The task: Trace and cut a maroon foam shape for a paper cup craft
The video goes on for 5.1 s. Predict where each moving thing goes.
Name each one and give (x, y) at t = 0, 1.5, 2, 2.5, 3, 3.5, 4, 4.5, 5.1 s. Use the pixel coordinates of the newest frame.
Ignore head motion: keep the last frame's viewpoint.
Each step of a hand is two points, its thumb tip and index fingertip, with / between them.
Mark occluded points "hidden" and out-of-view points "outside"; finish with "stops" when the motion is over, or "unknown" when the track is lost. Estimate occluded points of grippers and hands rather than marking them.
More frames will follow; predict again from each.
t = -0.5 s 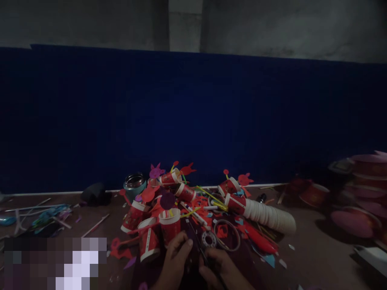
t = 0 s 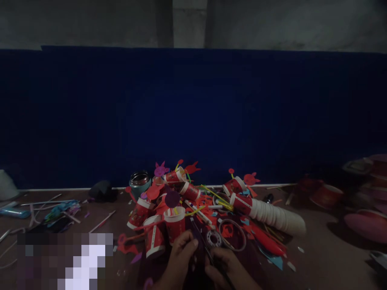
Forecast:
dark-handled scissors: (208, 255) (218, 246) hidden hidden hidden hidden hidden hidden hidden
small maroon foam shape: (195, 237) (196, 246) (197, 244) hidden hidden hidden hidden hidden hidden
thin roll of tape: (232, 235) (232, 235) (232, 235) (232, 235) (232, 235) (234, 228) (230, 225) stops
left hand: (198, 238)/(194, 249) (196, 244)/(194, 252) (204, 247)/(202, 235) (204, 250)/(210, 244) (206, 237)/(214, 232) (207, 236)/(213, 224) (216, 249)/(225, 224) (215, 238)/(221, 237) (216, 236)/(220, 240)
right hand: (206, 268)/(209, 269) (215, 263)/(214, 252) (227, 287)/(214, 253) (221, 283)/(209, 255) (225, 270)/(217, 268) (234, 240)/(231, 240) (229, 234)/(223, 227) (227, 239)/(220, 229) (227, 240)/(220, 233)

